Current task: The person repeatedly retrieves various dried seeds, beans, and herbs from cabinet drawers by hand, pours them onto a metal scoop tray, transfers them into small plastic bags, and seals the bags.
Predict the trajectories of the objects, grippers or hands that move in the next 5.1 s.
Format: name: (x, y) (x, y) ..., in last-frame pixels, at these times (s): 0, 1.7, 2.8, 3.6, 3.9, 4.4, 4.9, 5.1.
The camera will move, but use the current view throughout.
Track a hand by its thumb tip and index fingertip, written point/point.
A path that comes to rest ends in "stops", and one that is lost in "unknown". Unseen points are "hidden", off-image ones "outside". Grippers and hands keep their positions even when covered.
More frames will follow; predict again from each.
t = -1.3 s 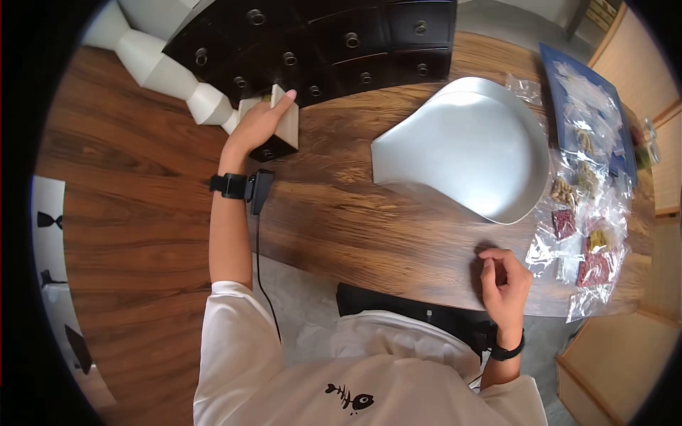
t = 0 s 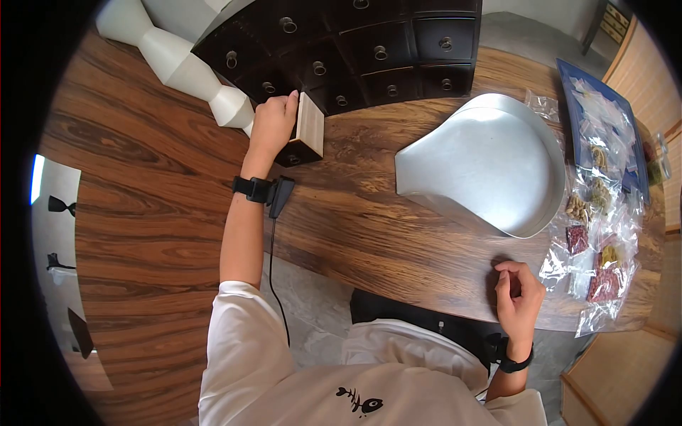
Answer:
small clear zip bag: hidden hidden hidden (558, 271) (558, 271) (542, 284) (482, 284) (480, 287)
dark wooden drawer of mung beans: (298, 144) (298, 144) (298, 144) (295, 111) (300, 108) (296, 113) stops
left hand: (297, 90)/(292, 110) (471, 113)/(497, 145) (492, 128)/(507, 150) (321, 134)/(310, 110) (321, 130)/(313, 108) (474, 278)/(482, 261) (473, 286)/(465, 282) (475, 296)/(463, 290)
right hand: (505, 272)/(502, 269) (508, 272)/(505, 268) (507, 272)/(505, 268) (517, 284)/(517, 278) (549, 284)/(563, 275) (531, 293)/(537, 289) (481, 300)/(497, 280) (482, 300)/(493, 280)

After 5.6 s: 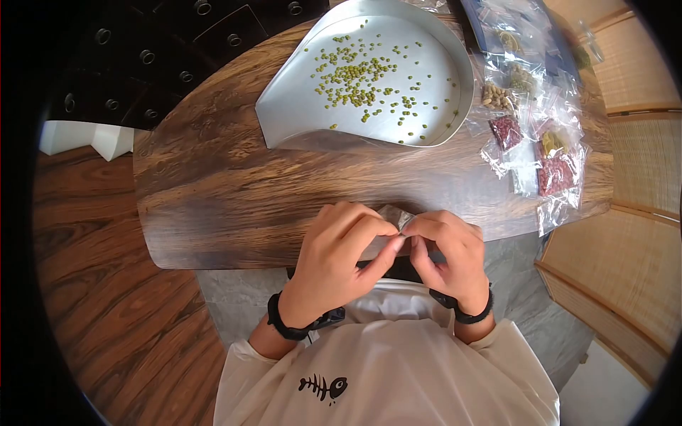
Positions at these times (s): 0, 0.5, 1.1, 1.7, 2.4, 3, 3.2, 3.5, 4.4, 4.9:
metal scoop tray: (373, 78) (373, 78) (373, 78) (373, 78) (370, 73) (394, 67) (399, 64) (405, 60) (411, 52) (416, 49)
handful of green mung beans: (356, 80) (356, 80) (356, 80) (356, 80) (356, 80) (378, 72) (379, 81) (363, 126) (359, 138) (360, 136)
small clear zip bag: (395, 219) (389, 218) (398, 252) (373, 228) (249, 178) (267, 172) (273, 170) (275, 169) (267, 158) (264, 149)
left hand: (394, 242)/(389, 234) (382, 229)/(378, 227) (403, 278)/(406, 211) (391, 252)/(379, 203) (269, 175)/(248, 158) (297, 168)/(270, 142) (301, 167)/(273, 142) (304, 168)/(275, 141) (296, 159)/(267, 129) (284, 156)/(255, 125)
right hand: (415, 237)/(410, 228) (395, 249)/(388, 230) (410, 250)/(394, 245) (427, 227)/(415, 198) (453, 139)/(467, 109) (489, 153)/(504, 114) (493, 156)/(515, 115) (500, 159)/(526, 117) stops

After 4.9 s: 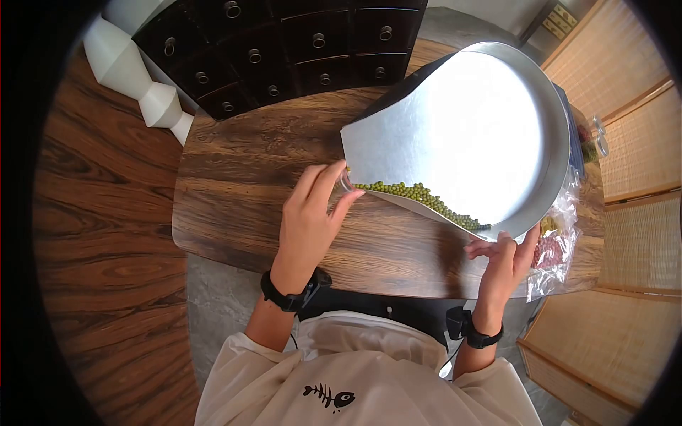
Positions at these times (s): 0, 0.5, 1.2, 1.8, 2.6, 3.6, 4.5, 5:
metal scoop tray: (469, 143) (466, 143) (453, 145) (472, 129) (479, 114) (488, 116) (424, 150) (427, 153)
handful of green mung beans: (418, 195) (415, 193) (408, 191) (420, 190) (427, 202) hidden (374, 222) (407, 257)
small clear zip bag: (345, 182) (343, 179) (338, 175) (336, 183) (346, 188) (351, 191) (374, 218) (407, 252)
left hand: (355, 193)/(345, 161) (347, 191)/(341, 160) (338, 186)/(336, 157) (357, 189)/(343, 157) (369, 194)/(351, 160) (374, 197)/(358, 163) (387, 230)/(382, 196) (417, 273)/(422, 210)
right hand: (504, 233)/(529, 205) (501, 233)/(527, 205) (490, 231)/(510, 203) (509, 228)/(543, 200) (526, 233)/(572, 201) (534, 238)/(583, 205) (464, 210)/(481, 196) (421, 241)/(412, 225)

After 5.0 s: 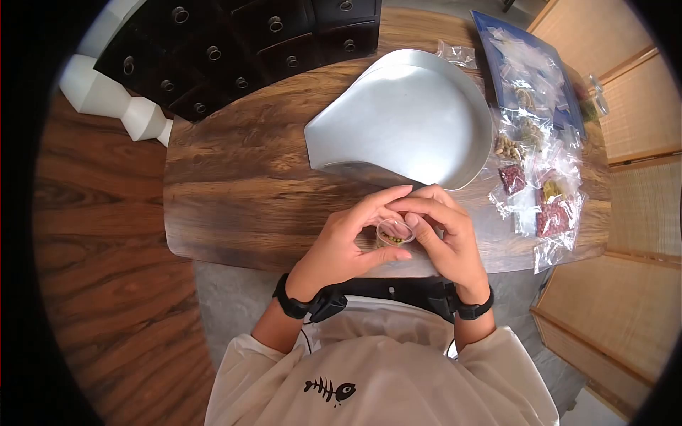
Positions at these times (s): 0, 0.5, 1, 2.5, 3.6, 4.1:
handful of green mung beans: (394, 240) hidden hidden (416, 221) (403, 236) hidden
small clear zip bag: (394, 233) (395, 252) (392, 253) (414, 221) (406, 233) (404, 248)
left hand: (407, 256)/(406, 186) (405, 287)/(420, 204) (402, 289)/(418, 204) (411, 240)/(406, 208) (388, 231)/(387, 227) (401, 246)/(397, 239)
right hand: (408, 220)/(396, 204) (408, 240)/(403, 230) (408, 239)/(400, 227) (434, 221)/(445, 218) (423, 232)/(429, 227) (415, 252)/(417, 244)

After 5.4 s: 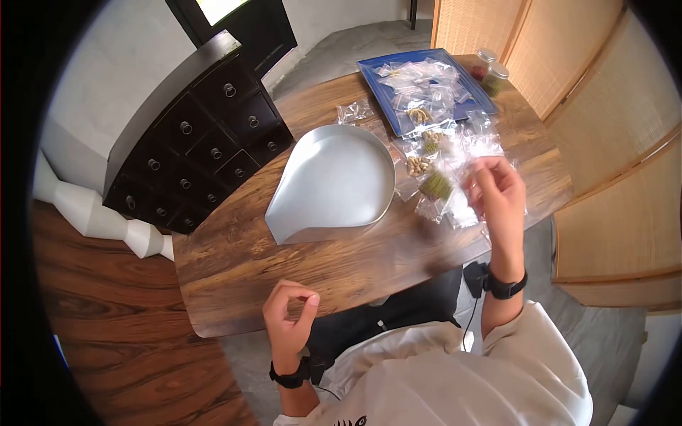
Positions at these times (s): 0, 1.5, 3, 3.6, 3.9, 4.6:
dark wooden drawer of dried herbs: (239, 171) (239, 171) (247, 181) (255, 190) (255, 190) (244, 178)
left hand: (311, 295)/(308, 295) (283, 180)/(286, 170) (247, 188)/(242, 200) (267, 151)/(247, 172) (268, 153)/(247, 173) (266, 171)/(253, 181)
right hand: (472, 172)/(470, 169) (394, 243)/(394, 240) stops

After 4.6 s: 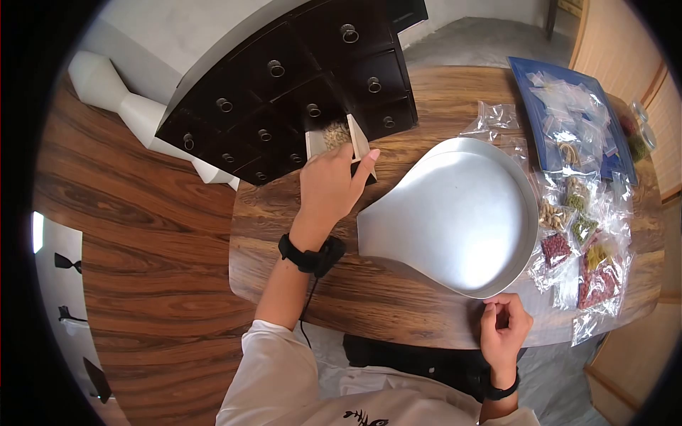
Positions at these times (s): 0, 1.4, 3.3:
dark wooden drawer of dried herbs: (343, 152) (343, 167) (343, 167)
left hand: (374, 155)/(353, 159) (241, 154)/(238, 155) (259, 105)/(257, 124)

